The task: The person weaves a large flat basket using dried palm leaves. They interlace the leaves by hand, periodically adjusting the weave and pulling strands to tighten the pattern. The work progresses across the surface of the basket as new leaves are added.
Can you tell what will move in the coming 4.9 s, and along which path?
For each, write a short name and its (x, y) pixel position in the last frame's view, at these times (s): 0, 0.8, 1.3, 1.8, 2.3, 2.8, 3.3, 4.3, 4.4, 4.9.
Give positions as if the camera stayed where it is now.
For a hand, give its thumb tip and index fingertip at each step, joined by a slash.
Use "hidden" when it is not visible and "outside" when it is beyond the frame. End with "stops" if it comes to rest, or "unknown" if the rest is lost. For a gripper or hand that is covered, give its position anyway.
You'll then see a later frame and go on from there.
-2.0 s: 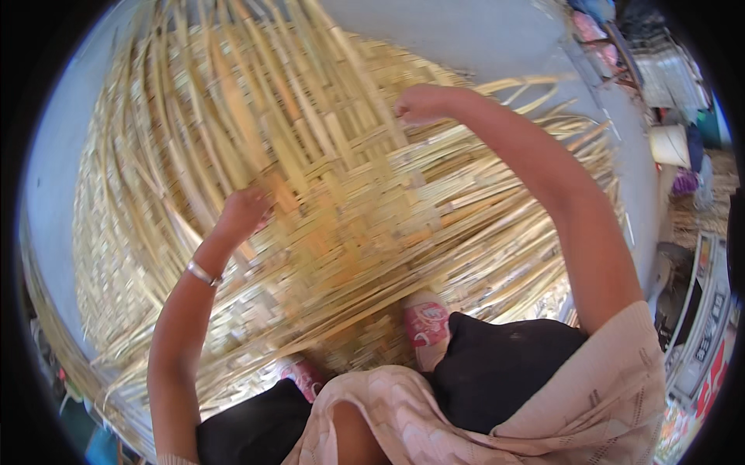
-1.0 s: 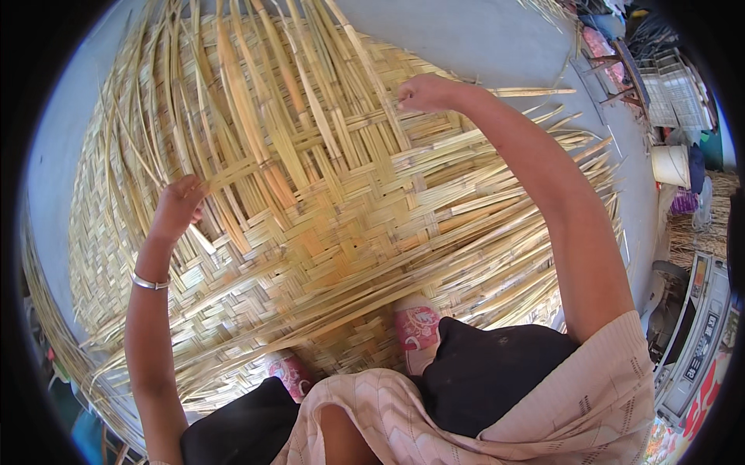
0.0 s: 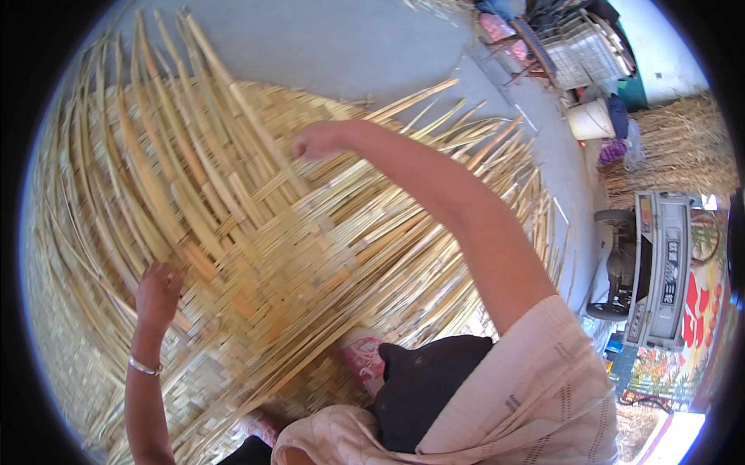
long flat tan palm strip: (258, 195) (261, 198) (268, 204) (273, 201) (273, 204) (223, 247) (185, 284) (181, 272) (179, 272) (181, 263)
left hand: (181, 273)/(174, 275) (189, 270)/(180, 285) (199, 276)/(188, 259) (237, 275)/(225, 237) (232, 277)/(224, 239) (154, 314)/(147, 309) (150, 329)/(156, 328) (89, 245)/(112, 249) (93, 240)/(120, 252) (93, 263)/(108, 263)
right hand: (306, 159)/(300, 158) (308, 161)/(313, 156) (312, 169)/(318, 164) (311, 171)/(316, 167) (316, 173)/(320, 171) (288, 215)/(279, 204) (192, 285)/(194, 274) (185, 278)/(191, 268) (185, 277)/(190, 269) (184, 269)/(189, 261)

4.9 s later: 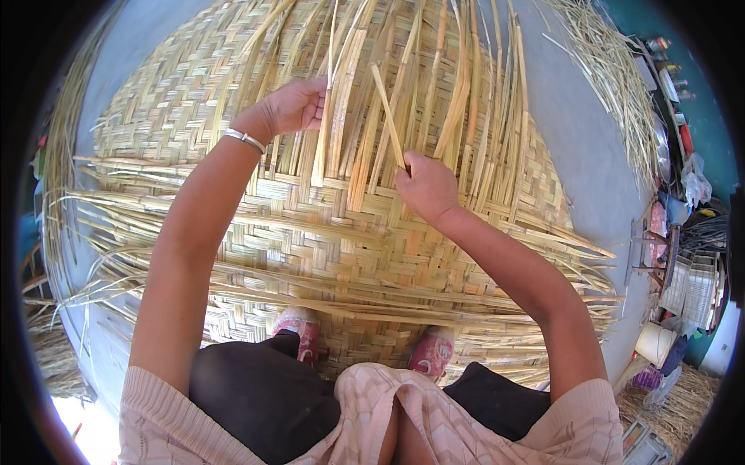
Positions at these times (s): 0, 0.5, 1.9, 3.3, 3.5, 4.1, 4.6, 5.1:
long flat tan palm strip: (403, 166) (408, 169) (387, 175) (381, 177) (382, 178) (383, 178) (372, 175) (372, 172)
left hand: (333, 76)/(343, 92) (407, 108)/(400, 121) (302, 140)/(305, 133) (308, 154)/(297, 155) stops
right hand: (403, 173)/(408, 172) (406, 172)/(412, 173) (399, 179)/(398, 178) (395, 180)/(393, 178) (394, 179)/(393, 176) (398, 176)/(398, 175) (356, 173)/(363, 165) (357, 174)/(363, 165)

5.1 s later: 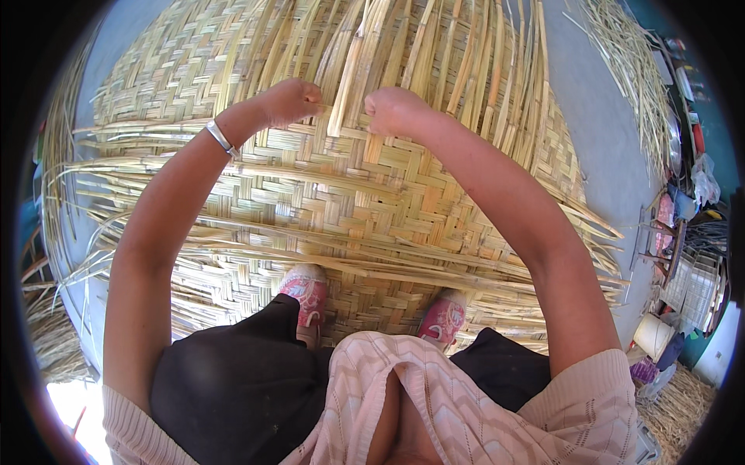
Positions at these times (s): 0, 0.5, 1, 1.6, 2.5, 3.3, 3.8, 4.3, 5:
left hand: (321, 112)/(314, 110) (322, 111)/(314, 110) (320, 118)/(314, 114) (298, 83)/(296, 77) (323, 86)/(303, 81) (305, 86)/(299, 86) (288, 92)/(287, 93) (287, 93)/(288, 95) (304, 92)/(298, 80)
right hand: (373, 129)/(380, 119) (366, 135)/(377, 119) (366, 131)/(377, 124) (354, 145)/(341, 127) (326, 127)/(323, 107) (328, 130)/(319, 108) (317, 123)/(319, 103) (323, 115)/(329, 107) (334, 130)/(327, 126)

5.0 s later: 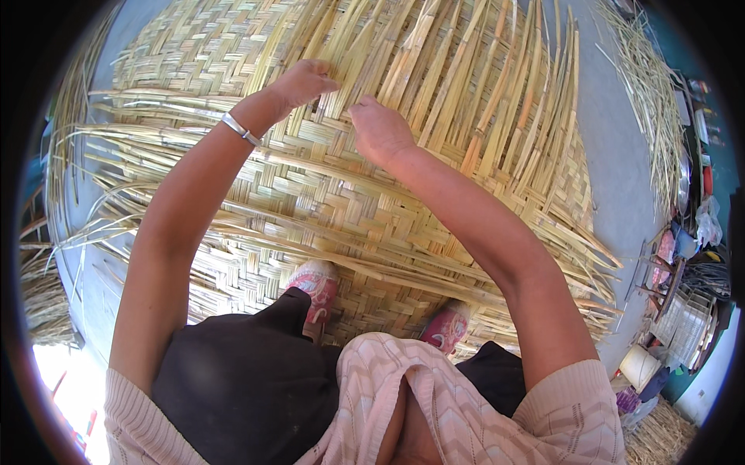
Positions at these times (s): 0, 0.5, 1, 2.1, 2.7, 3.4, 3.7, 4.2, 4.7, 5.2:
long yellow-green palm strip: (347, 176) (334, 162) (337, 151) (372, 150) (423, 192) (409, 193) (440, 197) (446, 190) (369, 185) (369, 185)
bunch of long thin palm strips: (382, 269) (382, 269) (382, 269) (382, 269) (382, 269) (382, 269) (382, 269) (382, 269) (371, 250) (372, 224)
left hand: (340, 86)/(333, 72) (303, 145)/(301, 132) (293, 152)/(285, 140) (309, 148)/(291, 139) (352, 174)/(325, 167) (322, 167)/(306, 160) (341, 173)/(329, 164) (355, 167)/(347, 146) (310, 249)/(316, 216) (305, 216)/(302, 209)
right hand: (365, 129)/(358, 124) (364, 181)/(360, 165) (371, 177)/(379, 174) (414, 182)/(423, 181) (488, 244)/(493, 243) (480, 264)/(481, 261) (522, 268)/(523, 266) (518, 260)/(518, 261) (471, 282)/(483, 251) (473, 266)/(476, 241)

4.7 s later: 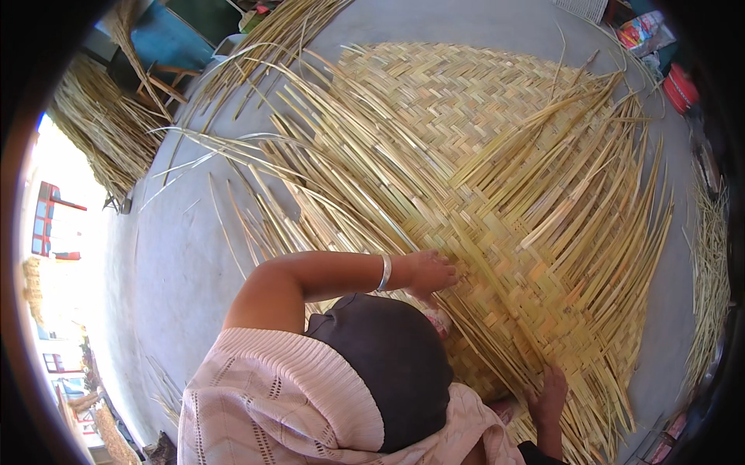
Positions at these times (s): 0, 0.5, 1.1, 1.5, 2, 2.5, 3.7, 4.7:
bunch of long thin palm strips: (477, 328) (503, 304) (406, 270) stops
long tapered tan palm strip: hidden hidden (321, 185) (323, 180) (263, 145) (236, 137) (310, 176) (308, 160)
left hand: (435, 302)/(454, 282) (463, 274)/(465, 268) (331, 148)/(321, 149) (315, 151)/(315, 156) (265, 98)/(268, 99) (235, 74)/(240, 72) (331, 126)/(330, 130) (348, 134)/(350, 139)
right hand: (527, 390)/(548, 367) (537, 376)/(548, 358) (572, 390)/(583, 372) (580, 346)/(588, 330) (575, 348)/(583, 334) (565, 347)/(573, 332) (536, 334)/(539, 318) (545, 347)/(548, 336)

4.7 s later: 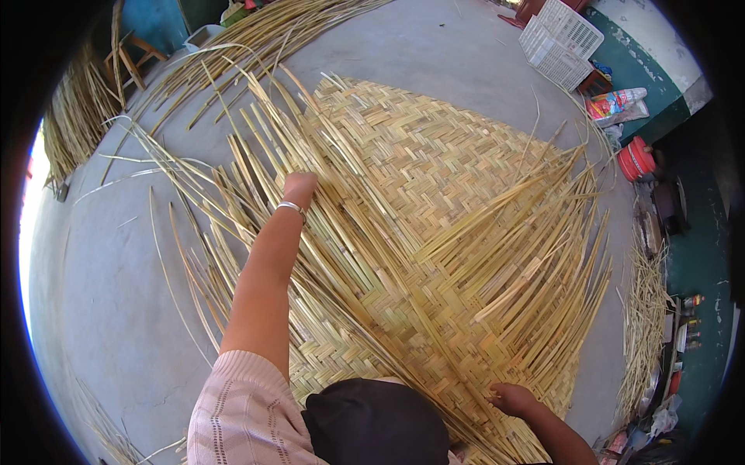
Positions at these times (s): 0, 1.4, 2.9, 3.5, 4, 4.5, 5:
long pale green tapered palm strip: (332, 221) (248, 114) hidden (596, 242) (540, 278) (489, 292) (469, 301)
left hand: (311, 178)/(310, 184) (203, 26)/(210, 28) (608, 239)/(596, 247) (580, 225)/(572, 213) (256, 146)/(246, 143) (271, 189)/(265, 190) (269, 184)/(266, 186)
right hand: (490, 401)/(492, 390) (494, 384)/(496, 373) (640, 268)/(619, 257) (636, 271)/(623, 251) (491, 303)/(473, 306) (435, 332)/(424, 336) (424, 339)/(416, 343)

